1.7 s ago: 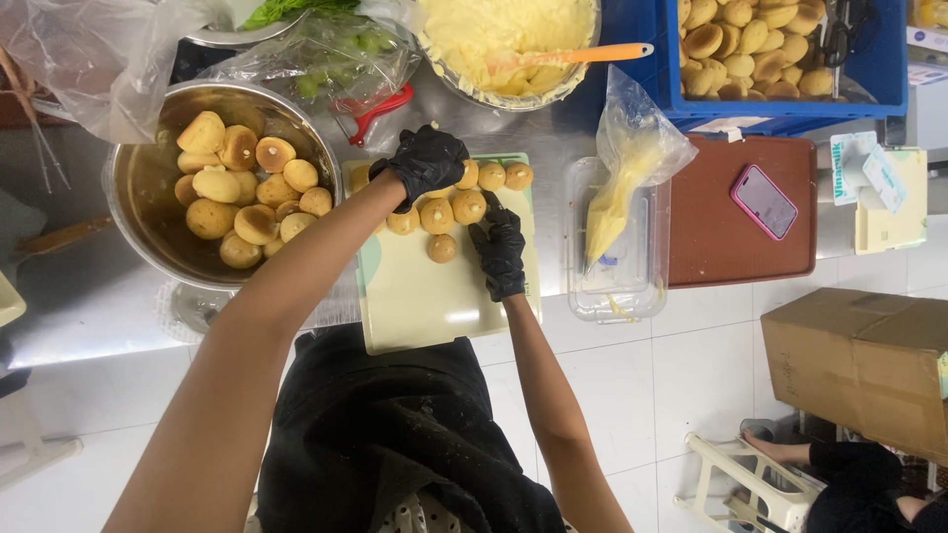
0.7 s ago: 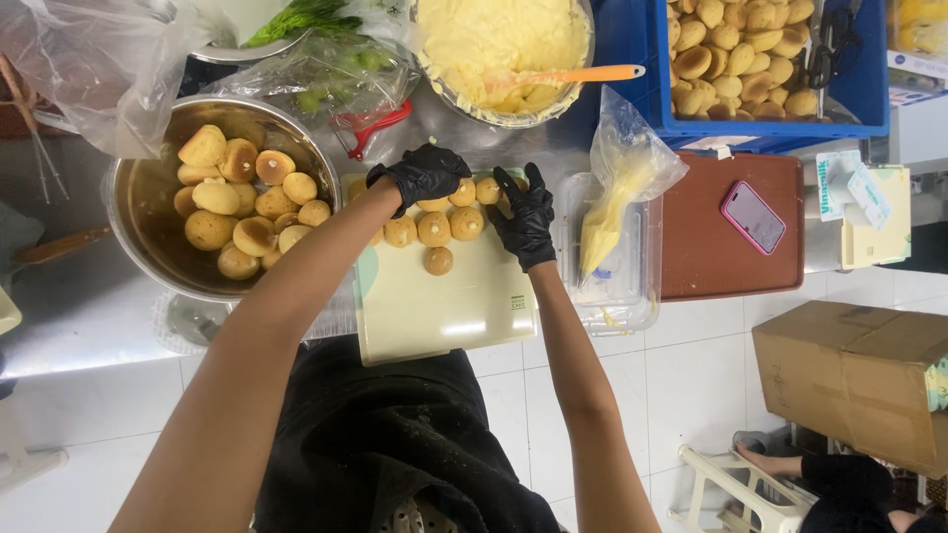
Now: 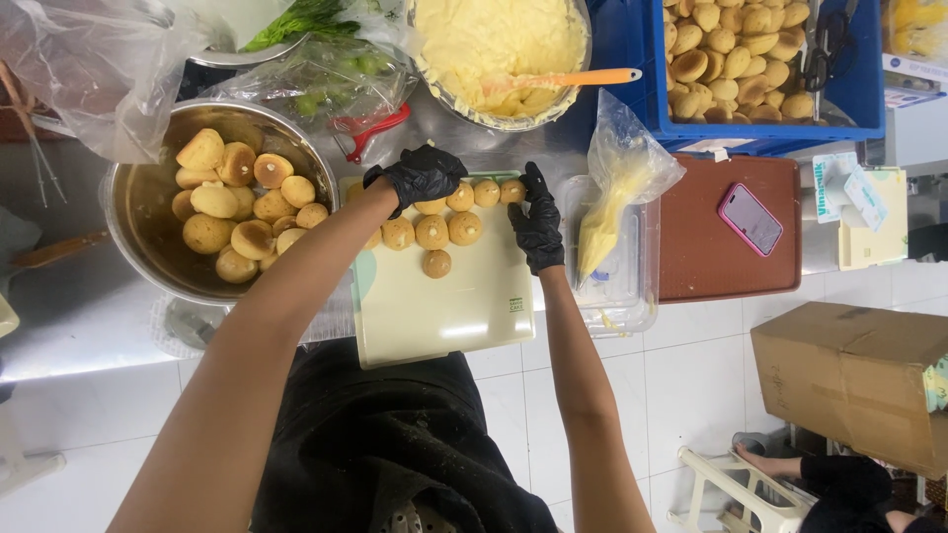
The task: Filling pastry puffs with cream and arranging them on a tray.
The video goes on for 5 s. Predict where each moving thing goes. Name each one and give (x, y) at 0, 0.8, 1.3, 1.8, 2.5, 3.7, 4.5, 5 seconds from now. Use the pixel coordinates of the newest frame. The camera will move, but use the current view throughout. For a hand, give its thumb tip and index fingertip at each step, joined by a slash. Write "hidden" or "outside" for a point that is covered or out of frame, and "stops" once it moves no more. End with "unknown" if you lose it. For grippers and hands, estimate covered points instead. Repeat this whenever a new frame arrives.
yellow-handled knife: hidden (222, 354) (222, 354) (222, 354) (203, 342) (206, 372) (195, 376) (178, 386)
large round pastry puff: (206, 234) (206, 234) (206, 234) (206, 234) (206, 234) (144, 282) (153, 329) (124, 339)
left hand: (454, 178)/(463, 173) (457, 171)/(478, 151) (442, 224)/(472, 175) (87, 398)/(54, 373) outside (150, 304)/(114, 254) (141, 348)/(138, 319) (105, 369)/(92, 329)
right hand: (512, 210)/(529, 165) (520, 237)/(540, 187) (522, 274)/(543, 228) (381, 331)/(369, 290) (225, 382)/(216, 334) (261, 399)/(238, 354) (275, 415)/(233, 377) (264, 417)/(215, 377)

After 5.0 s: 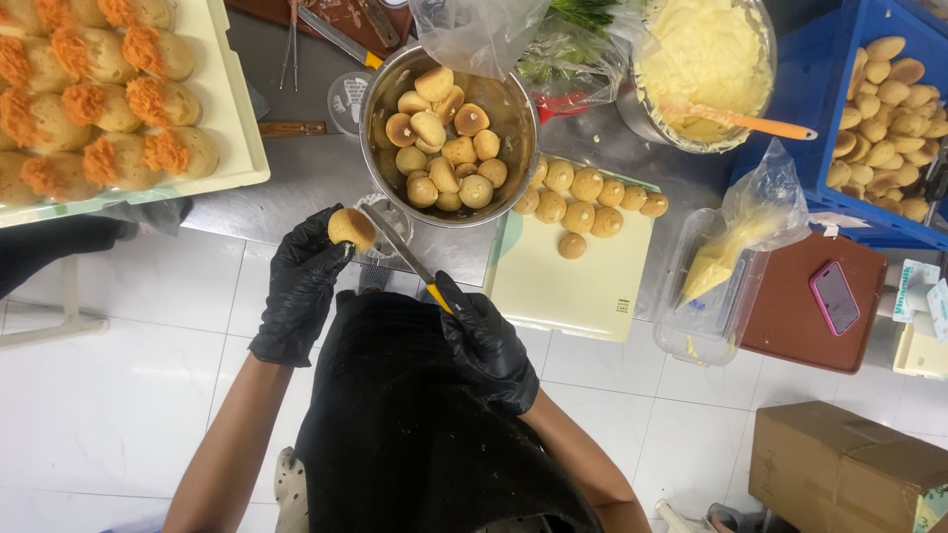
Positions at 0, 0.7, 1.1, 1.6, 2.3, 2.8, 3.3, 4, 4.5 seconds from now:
large round pastry puff: (351, 230) (353, 241) (476, 242) hidden hidden hidden (524, 227) stops
left hand: (345, 247)/(335, 213) (346, 262)/(336, 214) (464, 272)/(465, 212) (519, 241)/(528, 237) (517, 240)/(513, 239) (536, 247)/(534, 245) (444, 108)/(436, 70) (477, 150)/(502, 131) (481, 154)/(483, 141)
right hand: (451, 328)/(440, 279) (427, 319)/(422, 273) (416, 312)/(414, 283) (445, 336)/(450, 295) (567, 266)/(592, 247) (567, 255)/(588, 243) (552, 285)/(572, 266) (522, 293)/(535, 270) (412, 294)/(430, 243)

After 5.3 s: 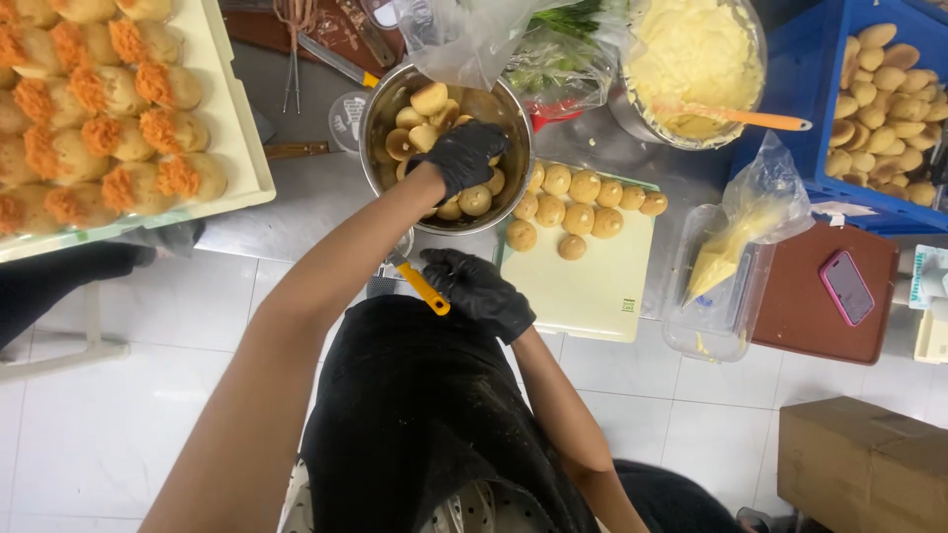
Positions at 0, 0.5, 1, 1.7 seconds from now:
yellow-handled knife: (406, 269) (409, 265) (421, 287) (421, 290)
small round pastry puff: (494, 151) (494, 145) (346, 245) (359, 245)
left hand: (491, 164)/(503, 150) (488, 169)/(490, 121) (340, 257)/(342, 228) (358, 264)/(351, 227)
right hand: (431, 280)/(424, 257) (422, 292)/(414, 255) (445, 332)/(436, 290) (442, 332)/(432, 285)

